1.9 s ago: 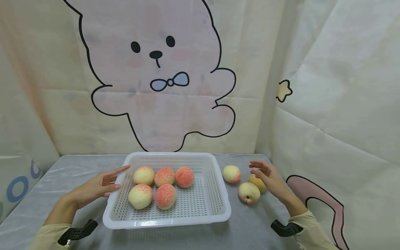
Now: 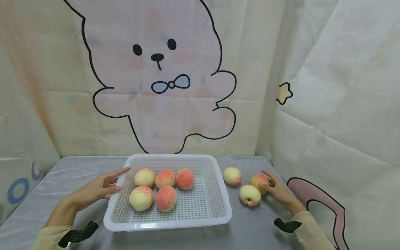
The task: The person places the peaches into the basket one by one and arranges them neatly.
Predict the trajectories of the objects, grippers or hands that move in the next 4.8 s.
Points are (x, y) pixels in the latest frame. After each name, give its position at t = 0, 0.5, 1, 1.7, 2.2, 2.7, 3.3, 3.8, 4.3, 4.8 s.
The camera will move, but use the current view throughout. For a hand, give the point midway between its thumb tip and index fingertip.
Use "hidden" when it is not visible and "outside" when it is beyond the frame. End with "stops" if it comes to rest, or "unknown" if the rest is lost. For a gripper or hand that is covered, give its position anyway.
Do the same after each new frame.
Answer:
dark yellow and red peach: (259, 184) (259, 184) (264, 178) (255, 166) (248, 166) (239, 168) (228, 173) (218, 178) (208, 183) (200, 187)
right hand: (265, 178) (263, 179) (269, 172) (259, 163) (252, 163) (243, 165) (230, 171) (220, 176) (209, 180) (200, 184)

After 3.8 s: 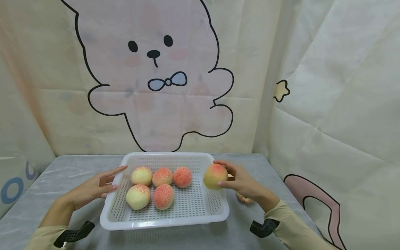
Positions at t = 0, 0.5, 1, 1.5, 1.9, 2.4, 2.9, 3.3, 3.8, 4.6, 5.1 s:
dark yellow and red peach: (216, 176) (205, 181) (197, 185) (191, 188) (189, 190) (187, 192) (186, 193) (185, 194) stops
right hand: (217, 174) (206, 178) (198, 182) (191, 185) (188, 186) (186, 189) (185, 191) (186, 193) (184, 192) (196, 173) (211, 166)

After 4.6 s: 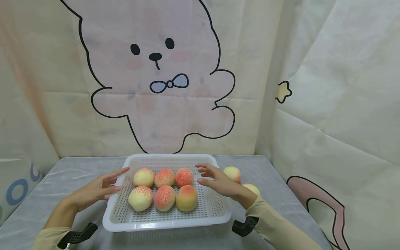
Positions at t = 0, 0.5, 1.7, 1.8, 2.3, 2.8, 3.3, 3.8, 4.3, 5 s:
cream peach with red speckles: (250, 194) (250, 194) (250, 194) (250, 194) (250, 194) (250, 194) (249, 195) (250, 191) (247, 183) (238, 179)
right hand: (198, 174) (213, 167) (248, 174) (250, 175) (253, 179) (255, 184) (253, 188) (253, 186) (252, 178) (242, 175)

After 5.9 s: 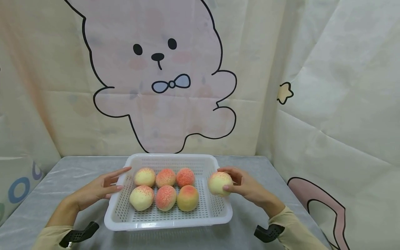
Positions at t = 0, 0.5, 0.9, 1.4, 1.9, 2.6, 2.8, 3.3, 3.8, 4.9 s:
cream peach with red speckles: (221, 184) (211, 188) (205, 196) (202, 206) (203, 207) (205, 210) stops
right hand: (223, 181) (212, 186) (207, 194) (203, 206) (202, 209) (202, 199) (204, 193) (215, 181) (225, 172) (238, 165)

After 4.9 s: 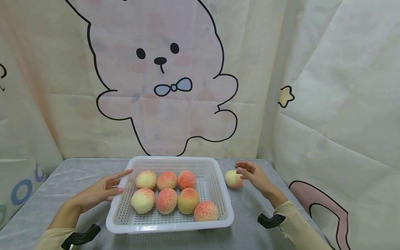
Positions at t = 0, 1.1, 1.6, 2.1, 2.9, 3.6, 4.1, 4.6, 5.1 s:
pale yellow peach with pink patch: (234, 179) (234, 179) (234, 179) (235, 181) (234, 172) (227, 168) (223, 168) (217, 171) (209, 176)
right hand: (239, 168) (236, 170) (233, 173) (235, 178) (234, 168) (227, 165) (223, 166) (218, 167) (211, 173)

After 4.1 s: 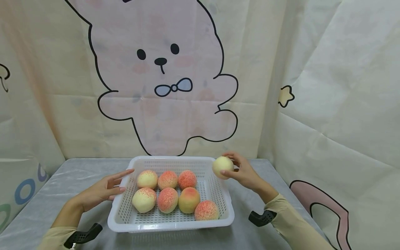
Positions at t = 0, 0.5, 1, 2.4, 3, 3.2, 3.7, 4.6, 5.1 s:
pale yellow peach with pink patch: (223, 167) (217, 170) (209, 174) (187, 197) (181, 203) (180, 205) (179, 209) stops
right hand: (224, 165) (218, 167) (211, 173) (191, 195) (184, 202) (182, 204) (179, 207) (176, 208) (182, 193)

